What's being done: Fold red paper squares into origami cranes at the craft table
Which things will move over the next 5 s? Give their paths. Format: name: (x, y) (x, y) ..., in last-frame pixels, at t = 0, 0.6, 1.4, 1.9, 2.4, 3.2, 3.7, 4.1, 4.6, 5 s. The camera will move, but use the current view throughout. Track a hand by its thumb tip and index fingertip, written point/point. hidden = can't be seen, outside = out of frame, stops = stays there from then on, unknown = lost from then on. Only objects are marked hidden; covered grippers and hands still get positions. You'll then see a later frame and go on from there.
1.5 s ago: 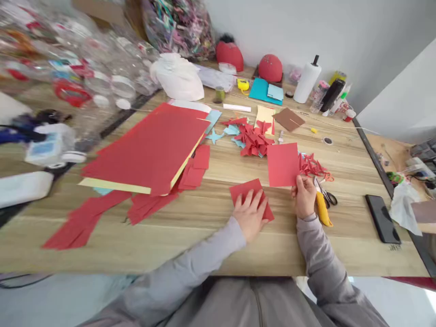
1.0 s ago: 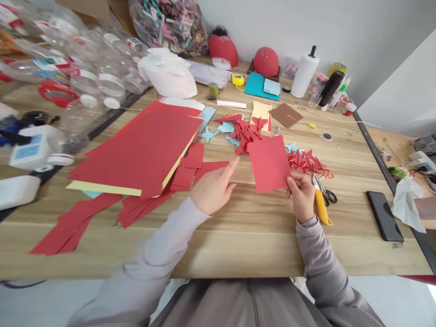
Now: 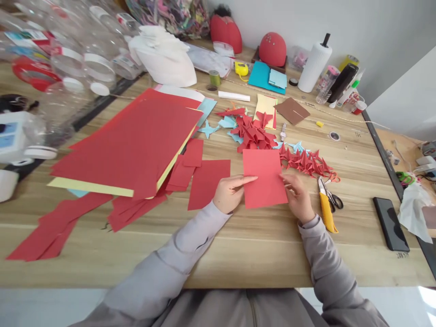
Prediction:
red paper square: (264, 178) (262, 175) (266, 183) (271, 184) (280, 173) (270, 180) (266, 182) (267, 188) (267, 193) (267, 194)
left hand: (252, 183)/(258, 179) (248, 182)/(258, 180) (256, 181)/(248, 189) (251, 179)/(254, 172) (252, 197)/(262, 174) (255, 185)/(256, 184) (250, 188)/(249, 191) (248, 186)/(244, 189) (271, 216)/(270, 197) (271, 221)/(269, 196)
right hand: (283, 187)/(278, 177) (280, 196)/(273, 196) (275, 195)/(278, 195) (285, 185)/(286, 191) (289, 183)/(291, 182) (281, 191)/(287, 178) (282, 191)/(283, 192) (287, 189)/(287, 194) (286, 192)/(286, 195) (286, 196)/(288, 196)

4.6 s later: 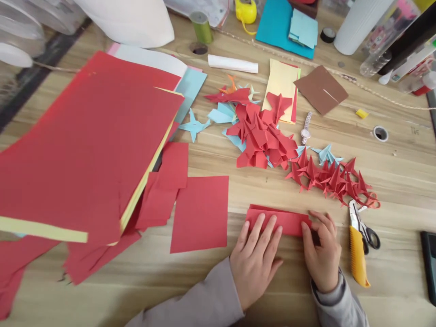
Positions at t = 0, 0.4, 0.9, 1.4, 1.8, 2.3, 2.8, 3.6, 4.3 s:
right hand: (306, 226)/(305, 230) (304, 229)/(307, 232) (304, 226)/(307, 229) (306, 225)/(316, 222) (305, 225)/(311, 227) (305, 224)/(310, 227) (305, 224)/(307, 227) (303, 230)/(303, 226) (289, 238)/(281, 228)

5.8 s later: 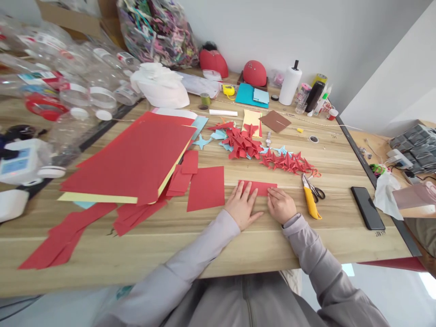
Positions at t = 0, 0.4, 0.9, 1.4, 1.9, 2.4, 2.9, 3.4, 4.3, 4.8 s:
left hand: (262, 211)/(256, 189) (251, 209)/(241, 185) (271, 216)/(264, 192) (242, 208)/(238, 191) (254, 193)/(252, 193) (256, 193)/(253, 194) (246, 187)/(249, 187) (256, 192)/(258, 192) stops
right hand: (269, 197)/(264, 195) (275, 197)/(271, 198) (264, 199)/(263, 199) (273, 198)/(270, 202) (258, 196)/(256, 194) (260, 192)/(255, 192) (269, 188)/(264, 188) (260, 192)/(254, 191) (263, 191)/(257, 189) (263, 192)/(258, 191)

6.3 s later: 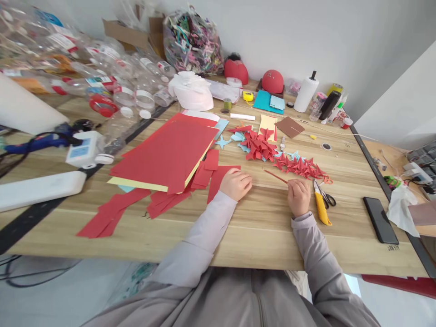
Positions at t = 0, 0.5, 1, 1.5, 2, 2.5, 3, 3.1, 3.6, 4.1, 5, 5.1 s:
red paper square: (279, 179) (264, 188) (261, 192) (260, 190) (262, 188) (265, 180) (262, 180) (261, 181) (262, 181) (256, 178) stops
left hand: (252, 180)/(255, 182) (271, 183)/(268, 189) (260, 174)/(259, 176) (249, 168)/(251, 174) (248, 167)/(250, 172) (250, 168)/(253, 171) (264, 182)/(261, 163) (262, 179)/(260, 162) (259, 173)/(264, 167) (251, 168)/(256, 164) stops
right hand: (290, 185)/(285, 184) (273, 189)/(272, 190) (269, 195)/(270, 198) (274, 193)/(277, 197) (285, 184)/(283, 195) (278, 189)/(282, 195) (276, 191)/(279, 194) (276, 191)/(279, 192) (274, 191)/(279, 194) (273, 194)/(273, 193) (271, 195)/(273, 197) (271, 194)/(273, 197)

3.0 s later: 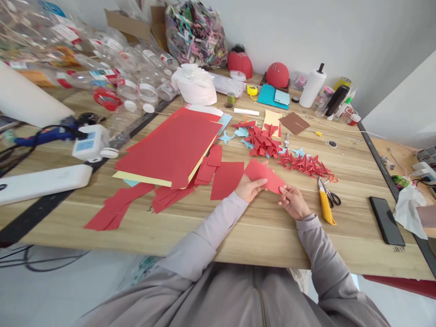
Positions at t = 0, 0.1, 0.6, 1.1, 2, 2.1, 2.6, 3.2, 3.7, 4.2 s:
left hand: (268, 180)/(265, 160) (266, 177)/(264, 159) (263, 170)/(268, 164) (255, 164)/(260, 161) (256, 165)/(261, 161) (254, 164)/(259, 160) (255, 165)/(260, 160) (254, 164)/(259, 160) (269, 183)/(270, 165) (275, 188)/(274, 172)

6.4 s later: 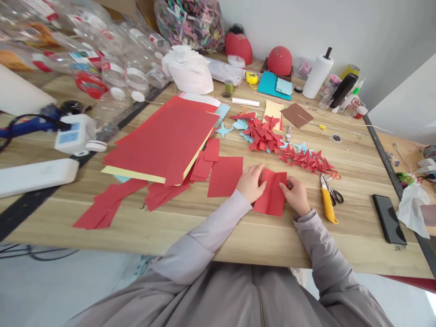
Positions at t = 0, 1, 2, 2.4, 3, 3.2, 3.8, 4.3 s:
left hand: (266, 183)/(268, 165) (269, 179)/(273, 175) stops

